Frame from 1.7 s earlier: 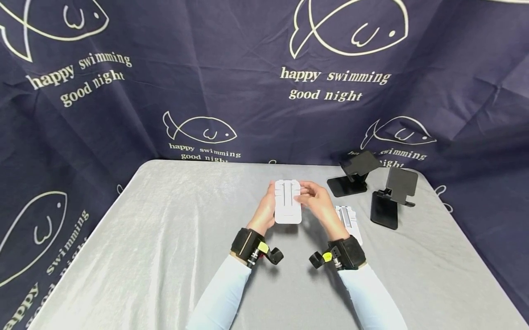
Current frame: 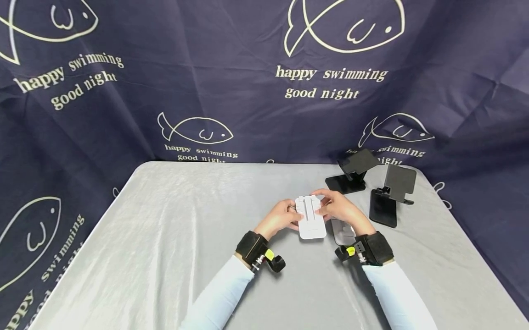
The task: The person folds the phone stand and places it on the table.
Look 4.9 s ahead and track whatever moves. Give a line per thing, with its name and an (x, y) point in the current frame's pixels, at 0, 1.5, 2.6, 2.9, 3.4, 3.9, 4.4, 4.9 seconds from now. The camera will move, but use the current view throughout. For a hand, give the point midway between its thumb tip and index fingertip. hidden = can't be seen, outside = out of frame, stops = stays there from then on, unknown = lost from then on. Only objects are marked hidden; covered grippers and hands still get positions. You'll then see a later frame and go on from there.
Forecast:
white folding phone stand: (310, 217) (312, 228) (317, 236) stops
black folding phone stand: (351, 172) (351, 172) (351, 175) (354, 171) (357, 171) (357, 171) (356, 166) (339, 164)
left hand: (299, 216) (301, 223) (333, 177) (342, 175) (341, 177) (344, 174) (339, 170) (326, 171)
right hand: (312, 205) (314, 217) (355, 163) (364, 156) (370, 157) (364, 161) (362, 155) (347, 148)

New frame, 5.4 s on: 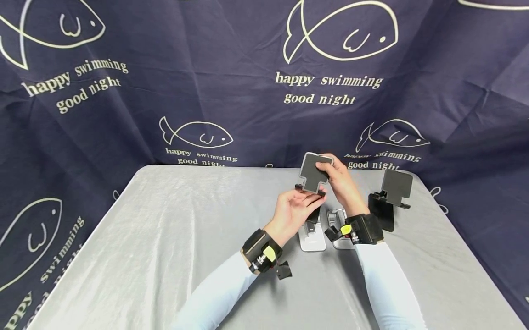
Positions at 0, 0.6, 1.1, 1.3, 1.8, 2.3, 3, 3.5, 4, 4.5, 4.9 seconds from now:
black folding phone stand: (312, 183) (301, 195) (306, 190) (305, 190) (293, 191) (294, 193) (293, 194) (292, 194) stops
left hand: (309, 190) (298, 200) (277, 190) (268, 182) (287, 188) (288, 192) stops
right hand: (316, 161) (298, 171) (308, 162) (306, 161) (293, 161) (294, 164) (284, 179) (282, 182) (283, 178) stops

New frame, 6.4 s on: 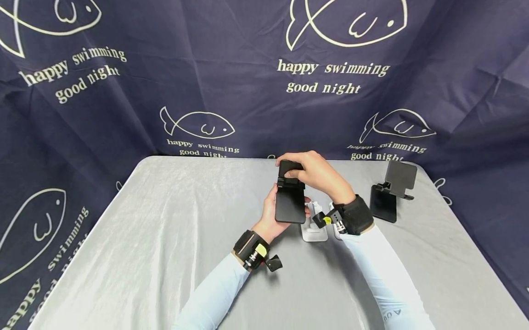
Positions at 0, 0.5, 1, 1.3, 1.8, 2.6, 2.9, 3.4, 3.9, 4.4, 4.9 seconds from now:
black folding phone stand: (290, 192) (287, 196) (282, 198) (278, 195) (277, 195) (280, 194) (283, 192) (286, 192) (283, 195) (281, 217) (280, 221)
left hand: (287, 184) (281, 184) (277, 182) (274, 180) (271, 179) (274, 179) (275, 178) (275, 177) (277, 189) (272, 209) (272, 214)
right hand: (279, 170) (275, 176) (275, 183) (271, 196) (266, 207) (270, 205) (292, 177) (295, 184) (294, 187) (287, 205) (287, 210)

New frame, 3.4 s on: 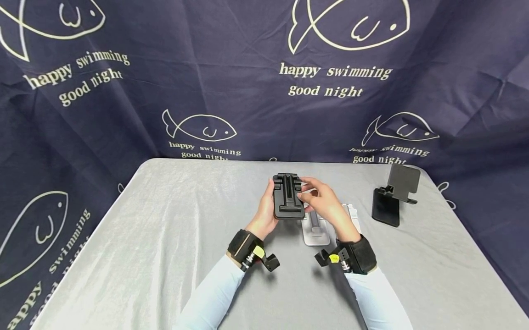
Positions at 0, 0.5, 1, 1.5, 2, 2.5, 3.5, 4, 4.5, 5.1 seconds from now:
black folding phone stand: (288, 196) (285, 199) (282, 221) (282, 224) (281, 225) (282, 227) (280, 231) stops
left hand: (277, 180) (278, 192) (274, 212) (274, 217) (273, 217) (273, 217) (330, 177) (373, 192) (388, 190) (383, 193)
right hand: (297, 187) (296, 190) (289, 208) (289, 213) (287, 214) (287, 217) (388, 166) (424, 171) (417, 172) (414, 178)

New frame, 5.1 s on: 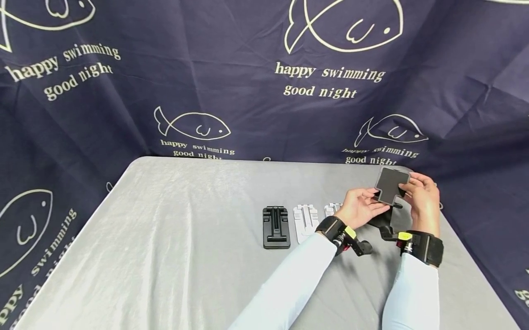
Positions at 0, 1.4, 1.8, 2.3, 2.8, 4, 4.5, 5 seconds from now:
black folding phone stand: (388, 197) (309, 180) (292, 181) (287, 181) (289, 181) (286, 183) stops
left hand: (375, 193) (303, 166) (283, 167) (277, 169) (272, 164) (281, 173) (281, 173) (277, 176)
right hand: (405, 179) (324, 157) (304, 157) (297, 157) (300, 157) (296, 157) (298, 151) (279, 166)

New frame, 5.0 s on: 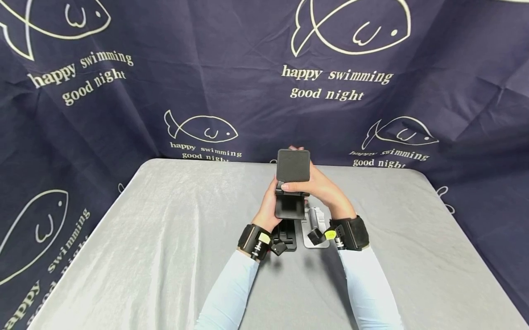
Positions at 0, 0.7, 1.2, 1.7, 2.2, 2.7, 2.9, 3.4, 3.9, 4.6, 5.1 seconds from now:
black folding phone stand: (292, 185) (291, 185) (291, 185) (291, 186) (291, 187) (290, 188) (290, 188) (290, 188) (288, 189) (286, 193) (281, 199)
right hand: (286, 168) (281, 175) (281, 174) (281, 175) (282, 170) (282, 168) (283, 166) (282, 150) (279, 165) (280, 169) (279, 184)

